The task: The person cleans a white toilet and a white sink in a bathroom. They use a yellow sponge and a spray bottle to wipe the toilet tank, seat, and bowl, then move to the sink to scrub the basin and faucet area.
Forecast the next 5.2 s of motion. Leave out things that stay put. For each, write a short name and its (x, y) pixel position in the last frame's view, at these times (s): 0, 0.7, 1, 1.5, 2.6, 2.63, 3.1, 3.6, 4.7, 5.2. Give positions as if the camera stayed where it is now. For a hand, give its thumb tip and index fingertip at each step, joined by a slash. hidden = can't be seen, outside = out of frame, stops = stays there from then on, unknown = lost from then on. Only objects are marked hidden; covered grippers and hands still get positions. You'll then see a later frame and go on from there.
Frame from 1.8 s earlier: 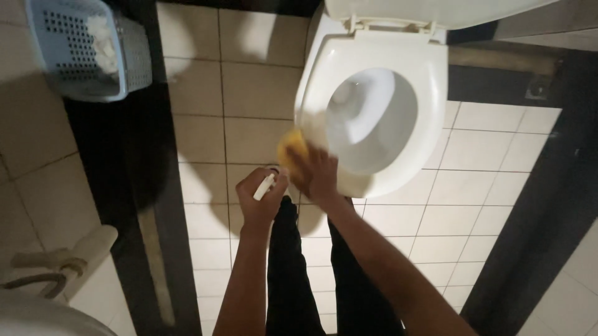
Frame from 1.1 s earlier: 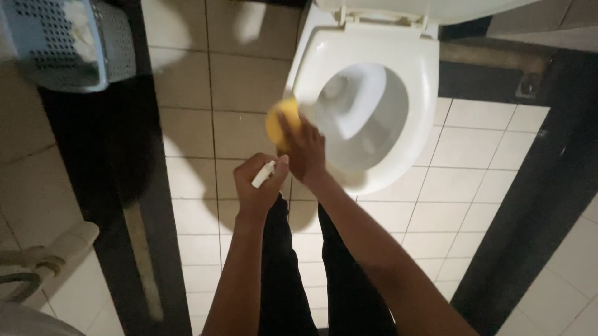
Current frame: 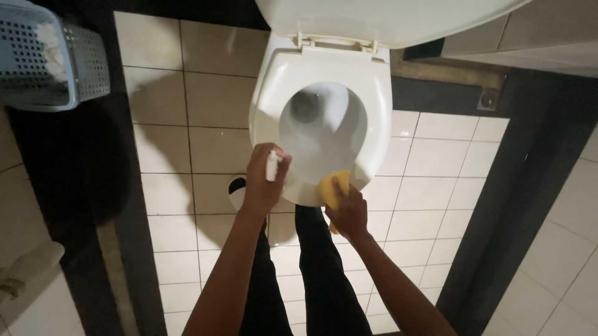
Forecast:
yellow sponge: (334, 189) (332, 186) (333, 181) (370, 158) (320, 188) (326, 187) (321, 184) (353, 99) (318, 195) (350, 208)
spray bottle with white nozzle: (272, 166) (304, 178) (293, 168) (295, 181) (275, 188) (277, 188) (288, 190) (296, 188) (297, 206) (289, 273)
left hand: (290, 157)/(283, 155) (315, 168)/(311, 158) (309, 164)/(293, 161) (306, 185)/(297, 178) (288, 187)/(283, 182) (289, 187)/(284, 182) (299, 190)/(295, 185) (310, 190)/(303, 184) (309, 209)/(298, 203) (319, 287)/(301, 263)
right hand: (325, 205)/(332, 178) (322, 197)/(332, 173) (322, 191)/(333, 169) (360, 171)/(371, 147) (321, 207)/(312, 184) (323, 204)/(317, 179) (319, 197)/(317, 175) (341, 119)/(351, 89) (313, 192)/(338, 187) (361, 194)/(394, 196)

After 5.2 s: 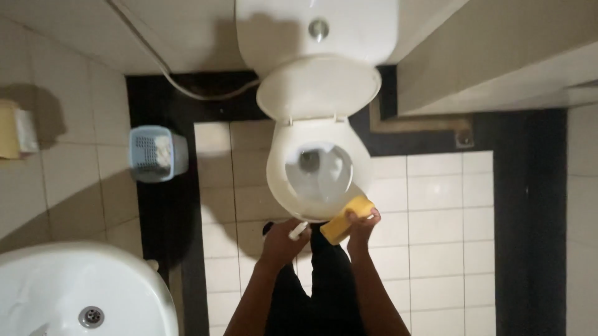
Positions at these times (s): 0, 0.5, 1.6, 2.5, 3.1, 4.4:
yellow sponge: (347, 219) (340, 113) (308, 185) (243, 136) (297, 115) (318, 145)
spray bottle with white nozzle: (298, 231) (276, 229) (208, 169) (174, 174) (215, 147) (281, 145)
white toilet seat: (319, 170) (303, 111) (292, 118) stops
left hand: (310, 234)/(305, 229) (291, 219)/(291, 216) (224, 160)/(218, 165) (191, 167)/(189, 168) (231, 144)/(231, 138) (297, 143)/(290, 148)
right hand: (351, 209)/(375, 210) (336, 115)/(373, 98) (322, 179)/(323, 183) (228, 153)/(247, 128) (280, 137)/(293, 112) (322, 139)/(331, 139)

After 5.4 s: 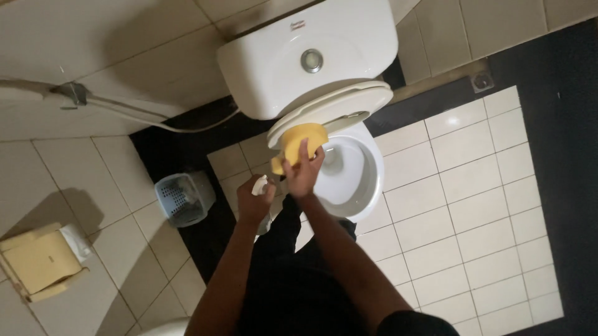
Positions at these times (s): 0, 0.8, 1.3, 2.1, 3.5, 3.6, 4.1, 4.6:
yellow sponge: (301, 145) (315, 150) (339, 208) (383, 178) (331, 175) (347, 191) (351, 194) (361, 189)
spray bottle with white nozzle: (261, 190) (258, 199) (274, 206) (305, 210) (319, 197) (323, 198) (326, 198) (331, 197)
left hand: (271, 182)/(272, 185) (270, 186)/(270, 190) (286, 194)/(279, 201) (315, 199)/(309, 203) (324, 190)/(323, 189) (328, 191)/(327, 191) (333, 191)/(330, 190) (337, 189)/(335, 189)
right hand: (282, 160)/(304, 140) (323, 164)/(323, 158) (329, 217)/(345, 196) (373, 186)/(386, 163) (339, 176)/(335, 167) (348, 201)/(342, 183) (352, 198)/(343, 180) (360, 200)/(355, 189)

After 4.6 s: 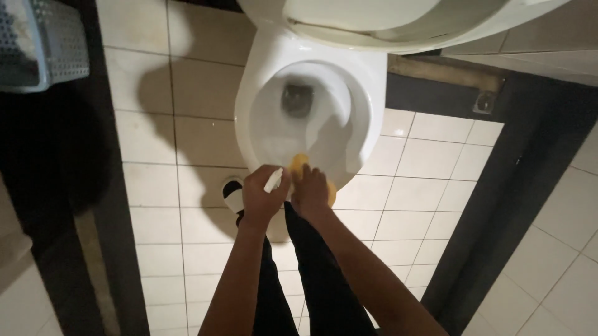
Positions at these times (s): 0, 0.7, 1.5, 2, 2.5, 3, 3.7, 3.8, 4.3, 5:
yellow sponge: (306, 175) (315, 178) (321, 186) (270, 117) (367, 120) (296, 155) (353, 66) (364, 77) (287, 151) (383, 107)
spray bottle with white nozzle: (274, 180) (275, 184) (285, 185) (257, 191) (257, 178) (254, 183) (258, 183) (258, 185) (265, 183) (266, 173)
left hand: (287, 170)/(284, 169) (287, 176)/(286, 175) (297, 177)/(289, 191) (268, 180)/(272, 193) (269, 167)/(270, 178) (265, 173)/(268, 185) (272, 176)/(271, 177) (272, 175)/(272, 178) (278, 170)/(278, 180) (278, 159)/(278, 176)
right hand: (300, 190)/(298, 173) (312, 185)/(314, 168) (320, 203)/(317, 178) (276, 112)/(276, 102) (356, 126)/(357, 116) (293, 154)/(300, 135) (356, 89)/(334, 72) (355, 94)/(346, 81) (284, 153)/(284, 136) (366, 110)/(398, 97)

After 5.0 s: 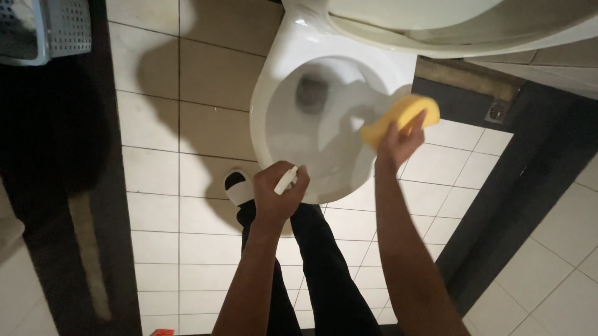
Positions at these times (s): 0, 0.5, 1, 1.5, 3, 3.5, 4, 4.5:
yellow sponge: (400, 119) (304, 70) (339, 182) (275, 206) outside outside hidden hidden
spray bottle with white nozzle: (286, 180) (279, 189) (250, 221) outside outside outside outside outside
left hand: (301, 167)/(299, 184) (294, 179)/(298, 181) (263, 206)/(267, 218) outside outside outside outside outside
right hand: (382, 120)/(416, 111) (290, 88)/(310, 57) (336, 183)/(331, 166) (281, 208)/(275, 165) unknown

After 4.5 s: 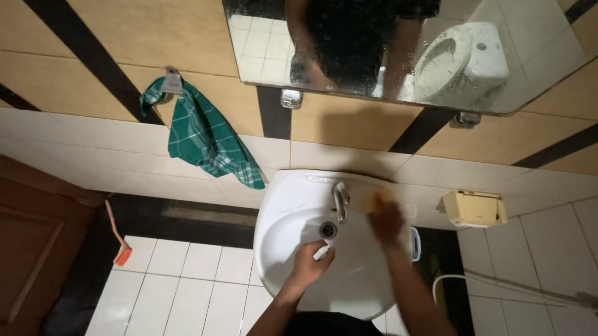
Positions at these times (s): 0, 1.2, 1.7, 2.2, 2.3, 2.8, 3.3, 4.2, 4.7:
yellow sponge: (377, 203) (358, 236) (361, 251) (346, 271) (359, 244) (373, 236) (287, 255) (261, 221) (262, 201)
spray bottle with white nozzle: (321, 252) (305, 253) (300, 250) (305, 248) (310, 245) (307, 255) (268, 255) (246, 263) (242, 265)
left hand: (331, 252)/(330, 252) (317, 250)/(315, 254) (311, 245)/(309, 250) (318, 243)/(317, 246) (321, 244)/(318, 251) (319, 259)/(316, 254) (280, 255)/(280, 249) (255, 259)/(253, 255) (252, 257)/(252, 259)
right hand: (371, 208)/(380, 193) (355, 242)/(358, 238) (348, 262)/(345, 254) (348, 274)/(342, 266) (360, 255)/(354, 247) (362, 257)/(367, 239) (277, 259)/(279, 240) (266, 236)/(254, 215) (265, 216)/(256, 194)

